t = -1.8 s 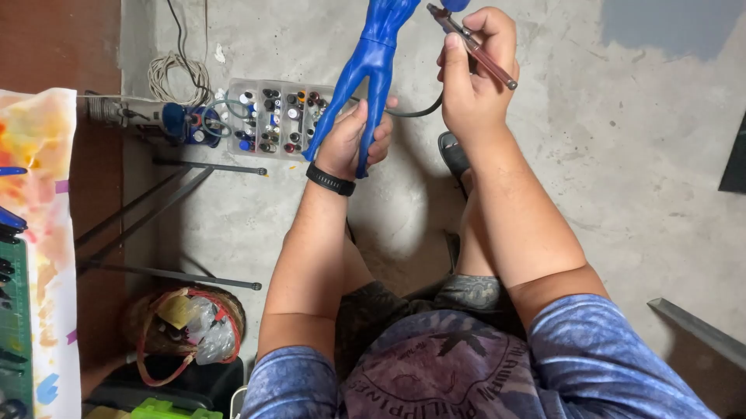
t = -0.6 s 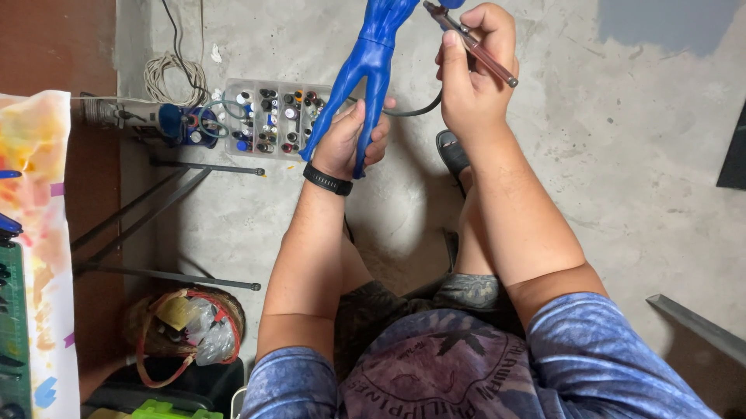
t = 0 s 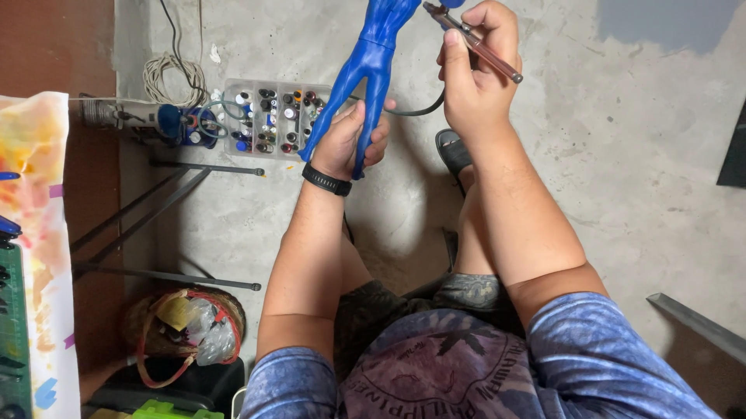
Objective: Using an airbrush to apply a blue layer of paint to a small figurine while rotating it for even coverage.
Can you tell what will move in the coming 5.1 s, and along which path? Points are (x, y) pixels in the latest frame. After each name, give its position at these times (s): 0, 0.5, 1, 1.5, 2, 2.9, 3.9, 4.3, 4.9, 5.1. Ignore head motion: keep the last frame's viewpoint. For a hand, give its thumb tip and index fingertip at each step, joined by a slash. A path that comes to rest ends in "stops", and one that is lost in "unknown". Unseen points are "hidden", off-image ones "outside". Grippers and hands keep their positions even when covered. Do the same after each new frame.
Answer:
red-handled airbrush with paint cup: (471, 42) (479, 32) (463, 45) (454, 43) (448, 50) (437, 57) (432, 60) (444, 52) (455, 45) (458, 42)
left hand: (363, 101)/(393, 105) (361, 101)/(391, 104) (348, 99)/(379, 93) (350, 101)/(383, 96) (347, 101)/(379, 96) (346, 100)/(378, 96) (365, 96)/(386, 95) (365, 96)/(387, 95) (368, 101)/(391, 100) (368, 101)/(391, 100)
right hand: (455, 34)/(466, 26) (465, 24)/(476, 17) (449, 38)/(457, 17) (441, 38)/(452, 29) (434, 43)/(444, 36) (420, 53)/(428, 43) (417, 56)/(425, 45) (429, 46)/(439, 37) (440, 38)/(451, 29) (444, 34)/(455, 28)

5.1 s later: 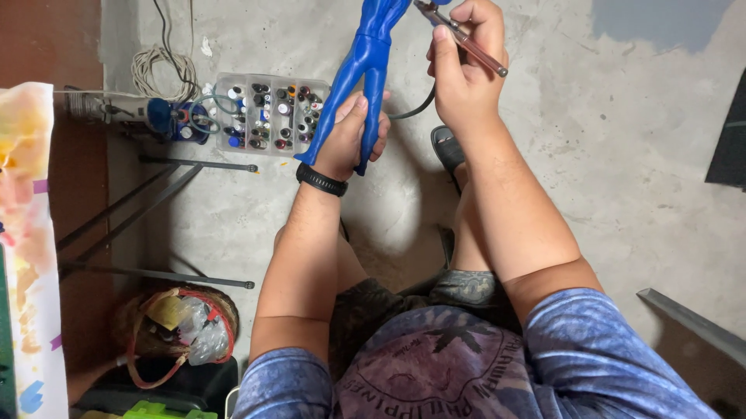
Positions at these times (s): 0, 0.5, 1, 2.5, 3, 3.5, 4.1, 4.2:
blue figurine: (367, 56) (370, 56) (372, 57) (357, 71) stops
red-handled airbrush with paint cup: (458, 36) (462, 34) (470, 29) (474, 64) (470, 65) (468, 63) (463, 63) (460, 65)
left hand: (365, 96)/(388, 96) (365, 96)/(388, 96) (367, 97)/(390, 97) (349, 109)/(377, 102) stops
right hand: (444, 28)/(456, 22) (447, 28)/(458, 19) (457, 21)/(468, 12) (459, 60)/(470, 34) (454, 61)/(463, 44) (450, 59)/(465, 45) (445, 59)/(460, 46) (442, 63)/(454, 51)

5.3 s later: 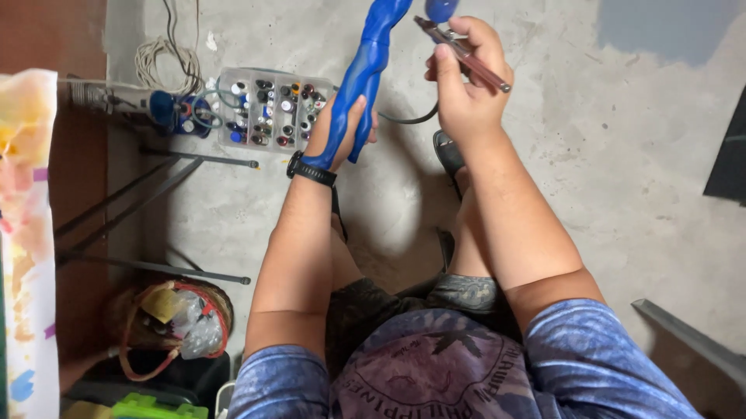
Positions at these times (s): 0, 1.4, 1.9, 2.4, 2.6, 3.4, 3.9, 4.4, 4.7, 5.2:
blue figurine: (368, 62) (363, 70) (362, 71) (363, 72) (363, 70) (356, 61) (356, 53) stops
red-handled airbrush with paint cup: (460, 52) (452, 56) (441, 63) (445, 55) (437, 63) (451, 54) (448, 57) (444, 59) (451, 52) (433, 66)
left hand: (363, 96)/(369, 104) (364, 96)/(369, 83) (363, 105)/(371, 83) (361, 111)/(369, 79) (356, 109)/(362, 76) (339, 87)/(338, 64) stops
right hand: (444, 47)/(454, 25) (435, 50)/(450, 38) (424, 57)/(434, 48) (429, 48)/(443, 39) (420, 59)/(431, 51) (436, 50)/(448, 26) (438, 56)/(444, 41) (434, 56)/(444, 46) (438, 51)/(451, 37) (418, 64)/(431, 50)

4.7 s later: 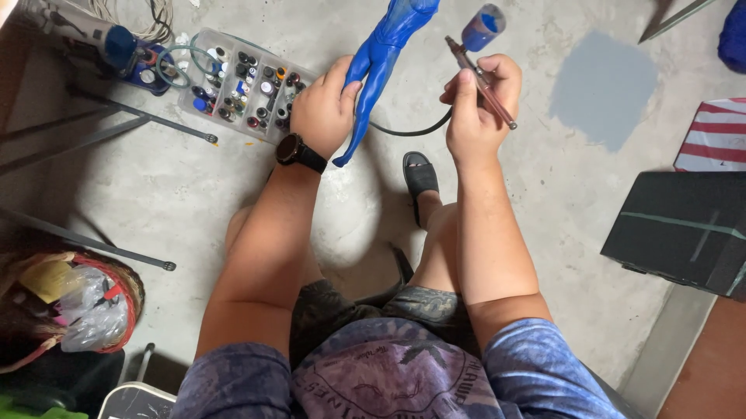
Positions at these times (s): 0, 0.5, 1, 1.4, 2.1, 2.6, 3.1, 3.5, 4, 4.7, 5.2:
red-handled airbrush with paint cup: (479, 79) (460, 87) (456, 87) (478, 79) (454, 88) (478, 78) (467, 83) (476, 80) stops
right hand: (468, 75)/(482, 66) (448, 81)/(461, 72) (442, 82)/(456, 73) (467, 72)/(480, 64) (441, 82)/(454, 74) (469, 71)/(481, 64) (453, 77)/(467, 68) (465, 74)/(477, 67) stops

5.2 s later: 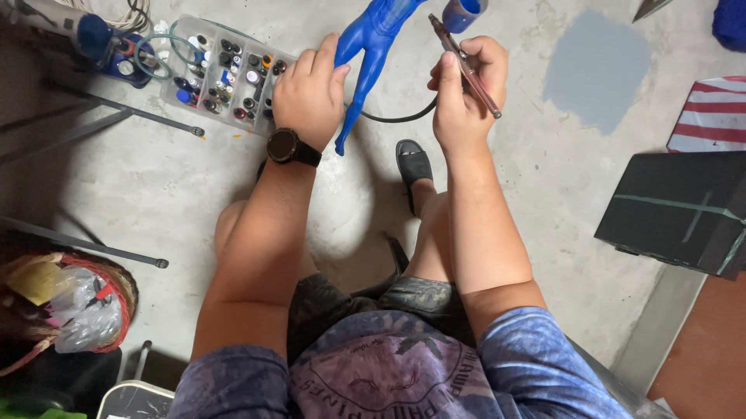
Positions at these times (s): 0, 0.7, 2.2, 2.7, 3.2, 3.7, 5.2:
red-handled airbrush with paint cup: (463, 64) (437, 77) (429, 81) (421, 81) (436, 74) (440, 71) (451, 67)
left hand: (344, 67)/(333, 36) (342, 66)/(331, 36) (340, 73)/(330, 66) stops
right hand: (450, 58)/(464, 49) (421, 72)/(432, 65) (416, 75)/(425, 59) (407, 75)/(420, 67) (424, 68)/(437, 59) (428, 65)/(442, 56) (439, 59)/(454, 47)

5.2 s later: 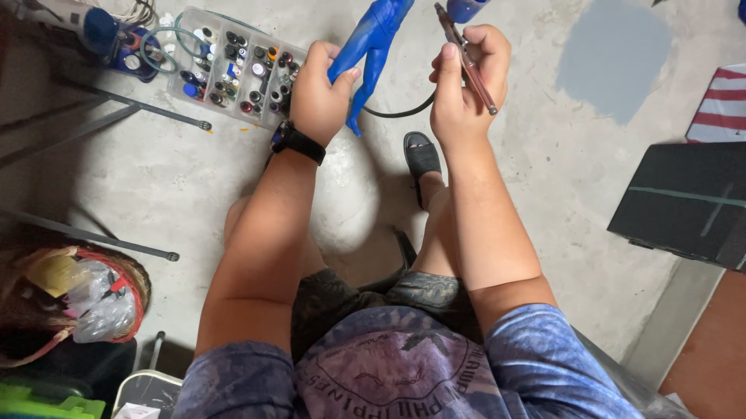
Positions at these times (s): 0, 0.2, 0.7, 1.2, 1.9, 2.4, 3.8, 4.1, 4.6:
blue figurine: (372, 35) (372, 37) (378, 43) (381, 44) (370, 39) (366, 43) (366, 48) stops
red-handled airbrush with paint cup: (464, 57) (460, 56) (453, 60) (458, 58) (479, 61) (502, 63) (495, 68) (501, 64) (492, 71)
left hand: (353, 70)/(341, 61) (354, 71)/(345, 60) (357, 75)/(349, 66) (358, 79)/(348, 70) (352, 74)/(355, 68) (342, 69)/(348, 59) stops
right hand: (451, 49)/(467, 36) (448, 49)/(466, 29) (441, 54)/(453, 46) (446, 47)/(458, 39) (468, 49)/(480, 45) (490, 53)/(503, 39) (480, 58)/(495, 51) (488, 52)/(500, 46) (476, 60)/(490, 54)

